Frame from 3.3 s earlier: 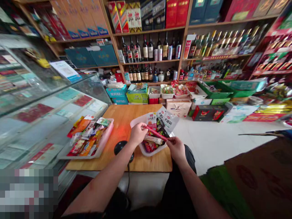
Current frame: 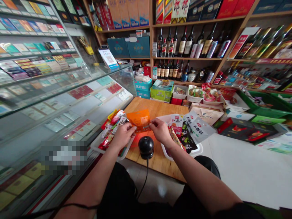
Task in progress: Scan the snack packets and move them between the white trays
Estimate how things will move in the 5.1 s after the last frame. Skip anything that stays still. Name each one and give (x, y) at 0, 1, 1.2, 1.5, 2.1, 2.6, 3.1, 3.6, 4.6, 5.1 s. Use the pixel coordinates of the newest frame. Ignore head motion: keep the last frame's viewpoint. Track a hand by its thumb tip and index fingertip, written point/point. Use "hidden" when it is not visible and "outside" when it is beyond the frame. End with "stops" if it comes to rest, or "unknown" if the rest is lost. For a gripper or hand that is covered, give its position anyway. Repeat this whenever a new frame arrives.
orange snack pouch: (139, 119) (144, 124) (144, 125) (146, 124) (146, 125) (146, 125) (158, 121) (182, 127) (180, 132) (180, 132)
left hand: (137, 127)/(135, 131) (138, 129)/(136, 132) (138, 129)/(137, 133) (140, 128)/(139, 132) (138, 127)/(140, 128) (139, 129)/(140, 130) (151, 122)/(151, 123) (180, 133)/(178, 130) (119, 133)/(119, 124) (113, 128)/(113, 126)
right hand: (151, 124)/(150, 125) (152, 129)/(151, 130) (152, 129)/(151, 131) (153, 130)/(152, 131) (153, 130)/(152, 132) (153, 131)/(153, 134) (167, 123)/(165, 126) (193, 125)/(190, 125) (171, 133)/(170, 131) (163, 135)/(162, 134)

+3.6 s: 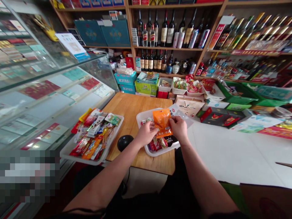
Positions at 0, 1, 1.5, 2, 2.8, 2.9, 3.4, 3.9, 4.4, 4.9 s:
orange snack pouch: (162, 122) (155, 128) stops
white stick packet: (96, 125) (96, 125) (91, 126) (100, 131) (126, 127) (127, 126) (129, 128) (140, 127) (147, 133) (145, 134)
left hand: (158, 129)/(156, 126) (93, 136)/(92, 125) (83, 132)/(85, 129) (86, 137)/(89, 135) (114, 130)/(117, 132) (116, 130)/(118, 131) (118, 130)/(121, 130) (128, 121)/(131, 122) (143, 127)/(146, 123) (116, 135)/(119, 134)
right hand: (171, 120)/(169, 119) (148, 130)/(148, 128) (140, 134)/(139, 132) (124, 132)/(123, 128) (136, 123)/(135, 125) (137, 124)/(136, 126) (139, 126)/(138, 127) (147, 132)/(147, 133) (153, 143)/(153, 140) (150, 145)/(150, 144)

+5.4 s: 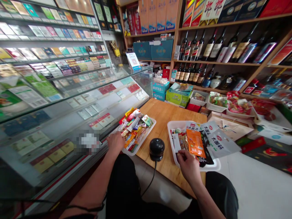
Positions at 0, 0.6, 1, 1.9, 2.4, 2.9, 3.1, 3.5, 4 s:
long red snack packet: (125, 133) (122, 129) (132, 132) (166, 129) (165, 130) (166, 131) (166, 132) (167, 131) (181, 137)
left hand: (124, 136)/(121, 136) (118, 132)/(116, 131) (122, 138)/(123, 131) (152, 133)/(152, 130) (151, 134)/(152, 130) (151, 134)/(153, 131) (152, 134)/(154, 132) (152, 133)/(153, 131) (163, 128)/(163, 126)
right hand: (179, 154)/(178, 153) (180, 153)/(179, 151) (165, 137)/(164, 136) (178, 125)/(179, 126) (175, 127)/(178, 127) (176, 129)/(179, 127) (178, 129)/(180, 127) (178, 130)/(181, 126) (189, 147)/(191, 145)

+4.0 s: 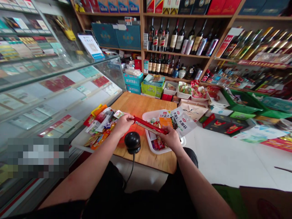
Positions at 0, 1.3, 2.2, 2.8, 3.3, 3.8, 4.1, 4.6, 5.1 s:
long red snack packet: (150, 126) (156, 130) stops
blue and white stick packet: hidden (107, 120) (102, 121) (127, 143) (131, 143) (132, 144) (132, 138) (132, 125) (134, 127)
left hand: (134, 121)/(135, 119) (112, 129)/(112, 125) (97, 130)/(98, 128) (115, 148)/(116, 143) (125, 144)/(126, 145) (127, 145)/(127, 145) (125, 142)/(123, 139) (126, 128)/(126, 128) (127, 130)/(128, 129)
right hand: (159, 133)/(161, 131) (152, 145)/(151, 141) (145, 149)/(145, 146) (138, 137)/(140, 139) (142, 137)/(143, 141) (138, 141)/(141, 143) (140, 136)/(141, 136) (141, 123)/(141, 123) (143, 126)/(142, 126)

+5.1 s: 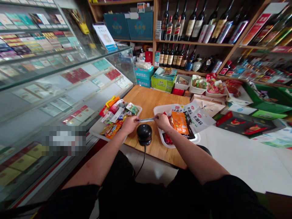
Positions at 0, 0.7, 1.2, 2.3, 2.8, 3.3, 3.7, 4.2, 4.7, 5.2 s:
blue and white stick packet: (146, 120) (148, 118) (168, 115) (177, 124) stops
gold foil snack pouch: hidden hidden hidden hidden (110, 132) (110, 132) (112, 123) (134, 129) (133, 111) (136, 110)
left hand: (140, 122)/(141, 121) (142, 118)/(142, 117) (162, 113)/(163, 112) (130, 92)/(129, 92) (113, 118)/(107, 120) (105, 129)/(103, 131) (100, 126)/(101, 126) (126, 123)/(129, 122) (133, 116)/(137, 115) (129, 113)/(131, 115)
right hand: (156, 119)/(154, 119) (159, 117)/(157, 118) (181, 118)/(178, 117) outside unknown

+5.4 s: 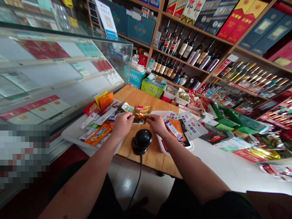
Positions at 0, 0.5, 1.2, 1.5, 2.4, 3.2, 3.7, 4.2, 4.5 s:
gold foil snack pouch: (142, 114) (141, 115) (140, 114) (143, 111) (139, 110) (142, 111) (144, 109) (133, 108) (135, 109)
right hand: (148, 120)/(149, 123) (148, 120)/(148, 123) (147, 120)/(147, 122) (151, 117)/(149, 119) (145, 117)/(145, 116) (146, 116)/(149, 118) (148, 114)/(149, 116) (143, 118)/(141, 117) (145, 115)/(145, 119)

